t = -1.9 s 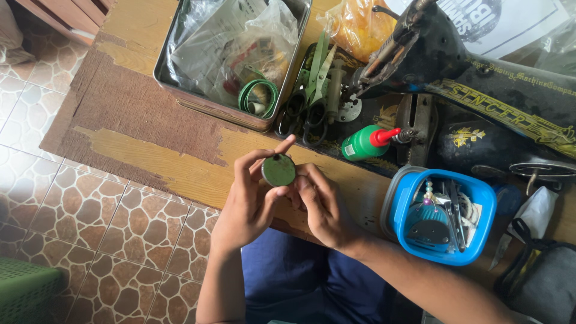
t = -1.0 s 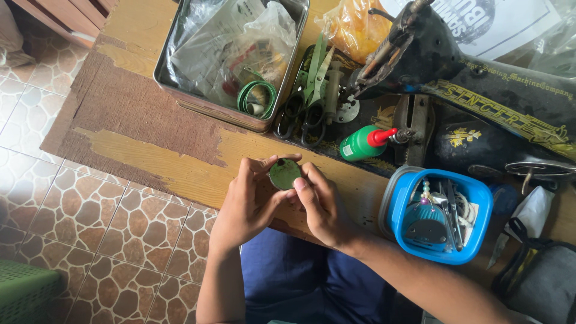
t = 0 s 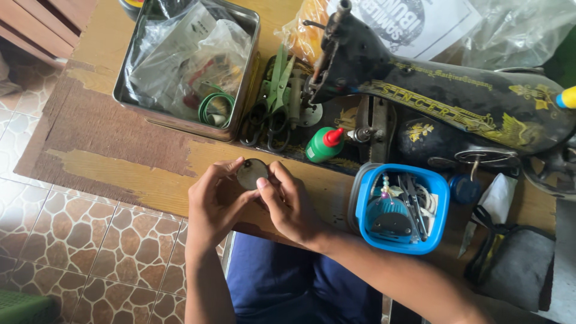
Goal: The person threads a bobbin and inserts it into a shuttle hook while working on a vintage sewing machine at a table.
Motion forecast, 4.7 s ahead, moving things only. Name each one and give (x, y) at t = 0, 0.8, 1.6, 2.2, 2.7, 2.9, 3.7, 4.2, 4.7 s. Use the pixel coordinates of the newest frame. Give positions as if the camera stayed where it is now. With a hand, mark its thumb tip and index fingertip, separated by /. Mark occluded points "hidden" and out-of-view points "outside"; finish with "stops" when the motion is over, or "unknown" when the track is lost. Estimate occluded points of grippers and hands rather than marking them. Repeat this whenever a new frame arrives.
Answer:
left hand: (258, 191)/(237, 175) (258, 194)/(242, 160) (257, 195)/(244, 155) stops

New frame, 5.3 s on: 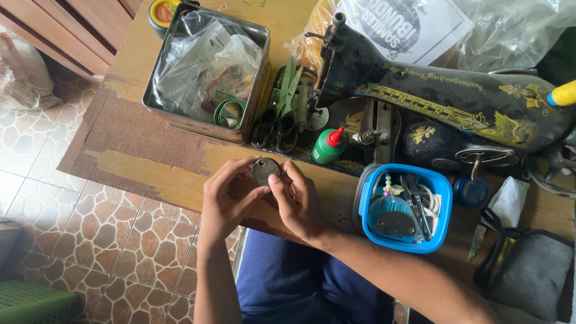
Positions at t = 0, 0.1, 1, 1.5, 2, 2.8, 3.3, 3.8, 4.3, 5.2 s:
left hand: (270, 189)/(257, 157) (271, 189)/(257, 157) (265, 183)/(254, 187) (269, 190)/(258, 185) (266, 184)/(256, 181) (259, 177)/(252, 180) (257, 175)/(252, 173) (258, 177)/(257, 171) (272, 193)/(253, 175) (267, 184)/(255, 162)
right hand: (272, 178)/(269, 183) (273, 178)/(270, 184) (272, 184)/(278, 197) (278, 177)/(275, 188) (277, 178)/(273, 183) (262, 197)/(268, 164) (261, 195)/(271, 163) (261, 193)/(272, 164) (255, 201)/(265, 168) (255, 199)/(264, 167)

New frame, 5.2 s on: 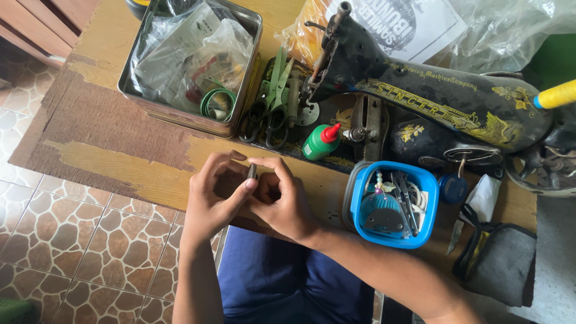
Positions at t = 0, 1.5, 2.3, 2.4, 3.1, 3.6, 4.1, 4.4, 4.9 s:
left hand: (256, 180)/(242, 157) (243, 176)/(241, 158) (261, 203)/(256, 155) (255, 200)/(255, 156) (258, 197)/(244, 163) stops
right hand: (242, 196)/(252, 162) (248, 186)/(249, 158) (262, 180)/(248, 189) (260, 180)/(254, 196) (266, 173)/(252, 196) (266, 172)/(257, 196) (251, 188)/(244, 182) (249, 189)/(242, 181) (253, 184)/(246, 184)

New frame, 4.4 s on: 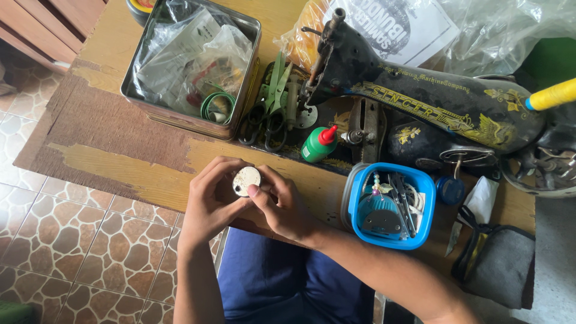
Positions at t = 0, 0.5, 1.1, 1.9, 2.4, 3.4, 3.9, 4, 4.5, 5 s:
round metal disc knob with a small hole: (247, 181) (249, 182) (248, 182) (244, 180) (244, 178) (244, 179) (244, 180) (244, 179) (231, 166) (238, 171)
left hand: (256, 197)/(244, 166) (258, 198)/(244, 166) (259, 201)/(244, 166) (256, 197)/(244, 164) (255, 198)/(246, 163) (255, 198)/(246, 162) (256, 197)/(247, 162) (255, 197)/(246, 162) (245, 180)/(234, 146) (252, 191)/(240, 149)
right hand: (249, 189)/(242, 182) (253, 185)/(246, 185) (254, 185)/(245, 184) (256, 180)/(252, 187) (253, 180)/(252, 189) (252, 181)/(254, 192) (253, 182)/(254, 193) (252, 181)/(254, 192) (259, 178)/(250, 181) (257, 183)/(251, 198)

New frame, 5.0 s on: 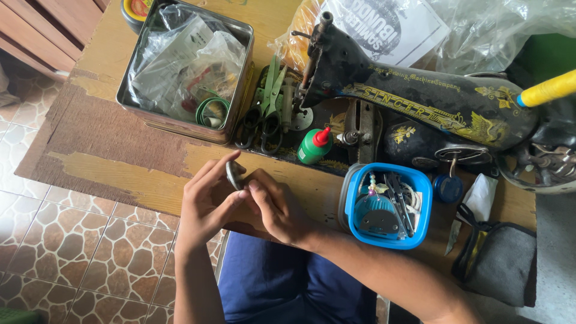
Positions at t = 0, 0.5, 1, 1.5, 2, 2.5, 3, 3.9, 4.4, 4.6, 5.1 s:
round metal disc knob with a small hole: (235, 174) (242, 177) (243, 172) (243, 170) (243, 172) (246, 176) (240, 174) (233, 175) stops
left hand: (249, 193)/(236, 151) (250, 194)/(242, 157) (241, 183)/(237, 154) (243, 182)/(232, 156) (241, 179)/(232, 155) (253, 192)/(246, 158) (233, 172)/(241, 163) (228, 168)/(231, 156) (229, 170)/(234, 158) (229, 170)/(234, 158) (234, 173)/(235, 160)
right hand: (254, 185)/(249, 200) (253, 187)/(251, 211) (261, 176)/(250, 197) (258, 174)/(248, 191) (258, 176)/(252, 195) (255, 177)/(251, 194) (249, 187)/(247, 190) (239, 203)/(240, 159) stops

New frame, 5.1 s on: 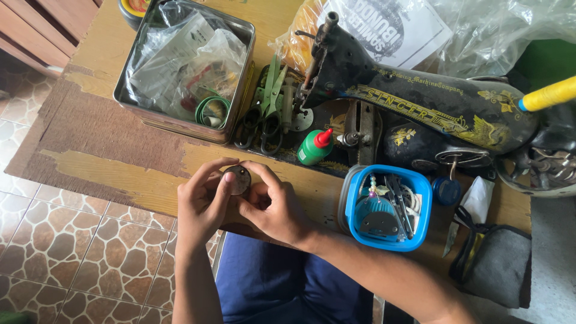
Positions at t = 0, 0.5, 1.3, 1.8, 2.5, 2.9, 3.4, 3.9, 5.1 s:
round metal disc knob with a small hole: (236, 179) (237, 179) (240, 179) (242, 179) (241, 178) (236, 168) (237, 169) (240, 179) (249, 176)
left hand: (233, 175)/(234, 161) (235, 178)/(235, 161) (238, 180)/(238, 162) (239, 179)/(239, 162) (239, 181)/(237, 161) (244, 185)/(232, 148) (247, 186)/(233, 148) (251, 195)/(237, 162) (252, 198)/(243, 157)
right hand: (238, 203)/(240, 163) (238, 202)/(244, 164) (241, 201)/(246, 165) (242, 202)/(246, 164) (243, 192)/(246, 163) (245, 197)/(248, 162) (246, 196)/(252, 167) (254, 199)/(250, 170) (261, 176)/(260, 171)

